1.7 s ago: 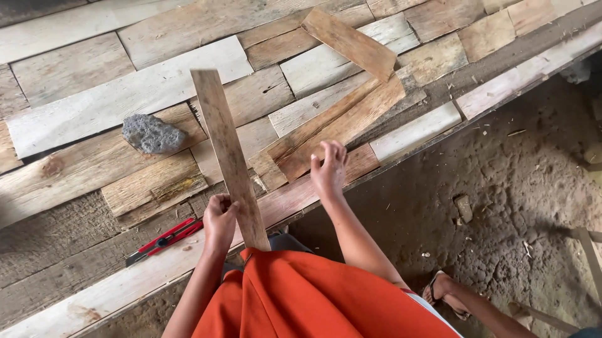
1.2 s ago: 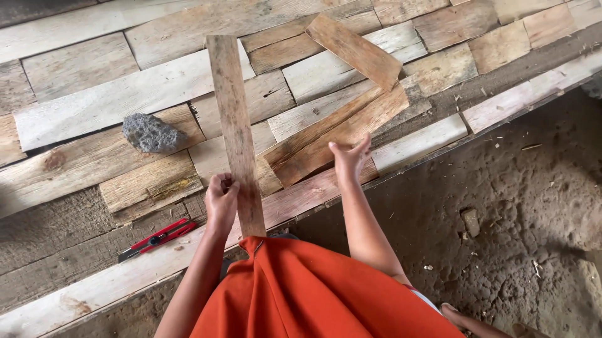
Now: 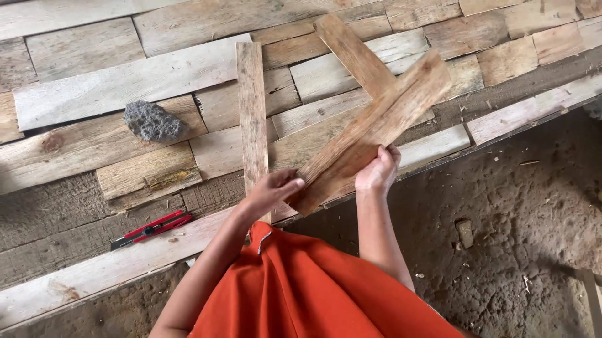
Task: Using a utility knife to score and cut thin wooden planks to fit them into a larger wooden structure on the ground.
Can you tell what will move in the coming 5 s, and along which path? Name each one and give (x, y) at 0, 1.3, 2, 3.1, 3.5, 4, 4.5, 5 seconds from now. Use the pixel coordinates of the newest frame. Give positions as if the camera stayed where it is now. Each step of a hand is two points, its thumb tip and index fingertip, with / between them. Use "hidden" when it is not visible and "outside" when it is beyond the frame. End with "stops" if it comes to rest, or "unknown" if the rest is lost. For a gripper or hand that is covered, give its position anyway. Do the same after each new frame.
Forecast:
wide cracked orange-brown plank: (369, 131) outside outside outside outside (165, 137) (169, 124) (44, 130)
left hand: (301, 182)/(298, 173) (78, 233)/(82, 232) (34, 217)/(43, 214) (42, 210)/(49, 209) (89, 204)/(79, 198) (207, 201)/(190, 174) (132, 222)/(137, 208) outside
right hand: (381, 145)/(389, 143) (117, 196)/(118, 175) (85, 163)/(92, 141) (122, 176)/(123, 159) (166, 185)/(160, 172) (221, 171)/(221, 153) (182, 159)/(196, 150) (117, 204)/(107, 193)

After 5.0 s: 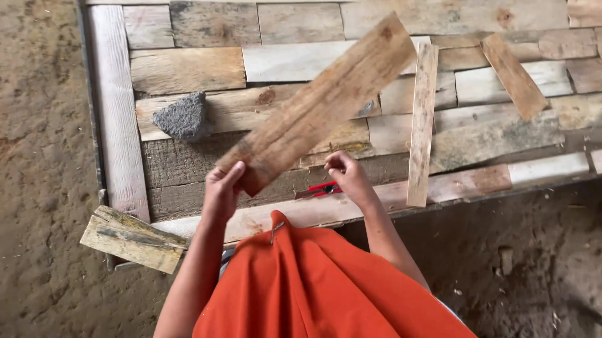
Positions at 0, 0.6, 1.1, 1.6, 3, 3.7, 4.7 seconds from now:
wide cracked orange-brown plank: (318, 103) (298, 121) (286, 129) (264, 148) (252, 145) (251, 144) (244, 149)
red utility knife: (323, 190) (313, 185) (364, 155) (346, 155) (323, 165) (322, 163) (318, 168)
left hand: (241, 165)/(241, 159) (221, 168)/(223, 163) (207, 171)/(206, 167) (167, 170)/(161, 161) (244, 170)/(231, 142) (244, 169)/(232, 143) (250, 170)/(237, 142)
right hand: (330, 172)/(326, 162) (324, 191)/(321, 179) (368, 136)/(357, 134) (335, 145)/(340, 141) (316, 153)/(322, 152) (314, 152)/(319, 152) (310, 159)/(318, 160)

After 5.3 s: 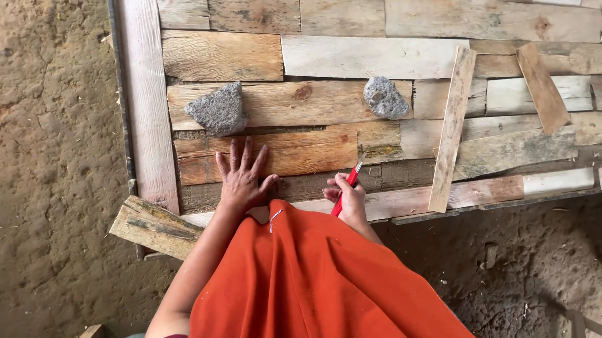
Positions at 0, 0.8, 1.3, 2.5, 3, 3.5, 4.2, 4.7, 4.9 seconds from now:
long narrow wooden strip: (451, 130) (449, 136) (446, 122) (315, 166) (316, 169) (317, 169) (316, 168) (313, 168) (308, 166)
wide cracked orange-brown plank: (267, 155) (254, 156) (245, 163) stops
red utility knife: (348, 188) (426, 177) (431, 176) (312, 244) (310, 245) (312, 245) (313, 246) (312, 244) (309, 239)
left hand: (275, 177)/(265, 148) (276, 169)/(264, 146) (300, 170)/(291, 144) (298, 167)/(305, 147) (301, 172)/(302, 149) (300, 174)/(302, 150) (301, 175)/(301, 151) (303, 182)/(300, 150) (304, 181)/(300, 149)
right hand: (339, 174)/(340, 176) (414, 178)/(432, 174) (414, 178)/(437, 174) (320, 245)/(320, 220) (324, 243)/(317, 223) (323, 240)/(318, 224) (318, 238)/(318, 225) (318, 240)/(316, 225) (299, 247)/(314, 220)

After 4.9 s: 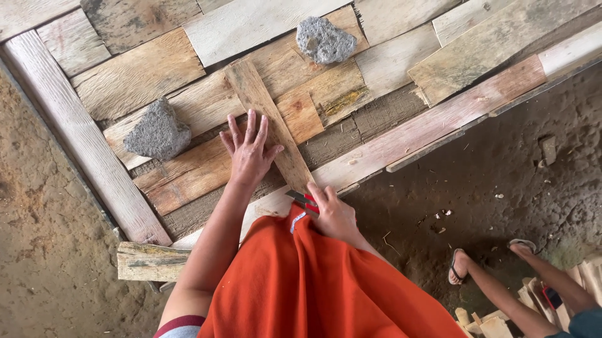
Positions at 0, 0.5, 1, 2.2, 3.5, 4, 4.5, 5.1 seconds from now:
red utility knife: (311, 204) (290, 168) (261, 129) (248, 126) (245, 143) (230, 116) (238, 132) (257, 155)
right hand: (304, 215)/(310, 183) (303, 169)/(311, 162) (290, 133)/(295, 125) (285, 134)/(292, 123) (292, 139)/(300, 133) (279, 124)/(287, 110) (286, 137)/(293, 125) (300, 159)/(303, 150)

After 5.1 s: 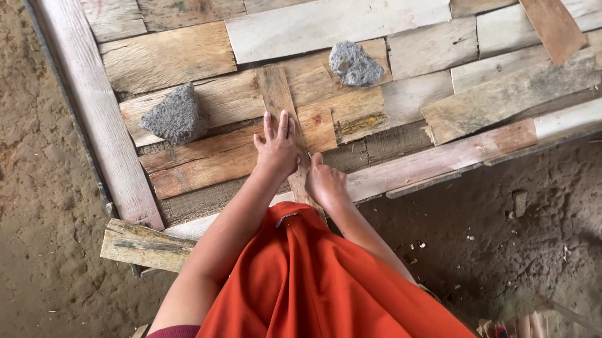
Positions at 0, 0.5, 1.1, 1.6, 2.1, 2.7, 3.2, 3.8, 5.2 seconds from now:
long narrow wooden strip: (293, 146) (291, 146) (294, 147) (294, 145) (292, 145) (292, 149) (293, 150) (292, 151) (278, 155)
red utility knife: (312, 161) (316, 173) (305, 126) (309, 139) (313, 161) (346, 185) (351, 177) stops
small square wood offcut: hidden hidden hidden hidden hidden hidden (315, 130) (337, 118) (159, 240)
left hand: (296, 160)/(290, 122) (297, 160)/(291, 121) (292, 157)/(290, 119) (294, 157)/(291, 117) (295, 157)/(288, 117) (294, 159)/(288, 121) (293, 159)/(289, 121) (292, 159)/(288, 120) (199, 227)/(166, 215)
right hand: (314, 172)/(317, 164) (316, 184)/(318, 179) (303, 132)/(311, 123) (306, 149)/(312, 142) (311, 170)/(315, 165) (328, 179)/(332, 174) (326, 144)/(334, 142) (345, 136)/(351, 136) (268, 195)/(269, 175)

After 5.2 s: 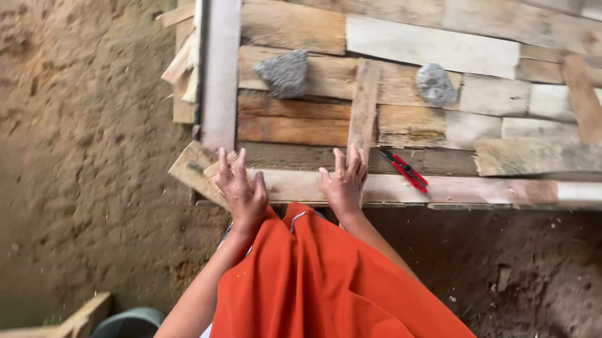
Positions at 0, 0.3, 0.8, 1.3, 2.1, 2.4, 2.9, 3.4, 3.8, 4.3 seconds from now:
long narrow wooden strip: (360, 131) (361, 142) (354, 129) (375, 121) (371, 72) stops
red utility knife: (404, 170) (404, 170) (404, 170) (404, 170) (404, 170) (399, 167) (390, 163) (433, 147) (443, 147) (436, 159)
small square wood offcut: (222, 173) (210, 185) stops
left hand: (261, 173)/(246, 149) (312, 186)/(316, 165) (355, 163)/(361, 159) (361, 161)/(361, 148) (372, 144)/(376, 118) (372, 143)/(373, 118) (371, 145)/(370, 121) (370, 149)/(370, 122) (371, 150)/(374, 121) (417, 163)/(432, 137)
right hand: (322, 171)/(335, 151) (342, 185)/(361, 161) (344, 184)/(367, 160) (377, 154)/(387, 128) (391, 133)/(401, 120) (373, 161)/(383, 155) (383, 170)/(380, 163) (423, 146)/(428, 142) (437, 155)/(437, 154) (429, 165)/(430, 162)

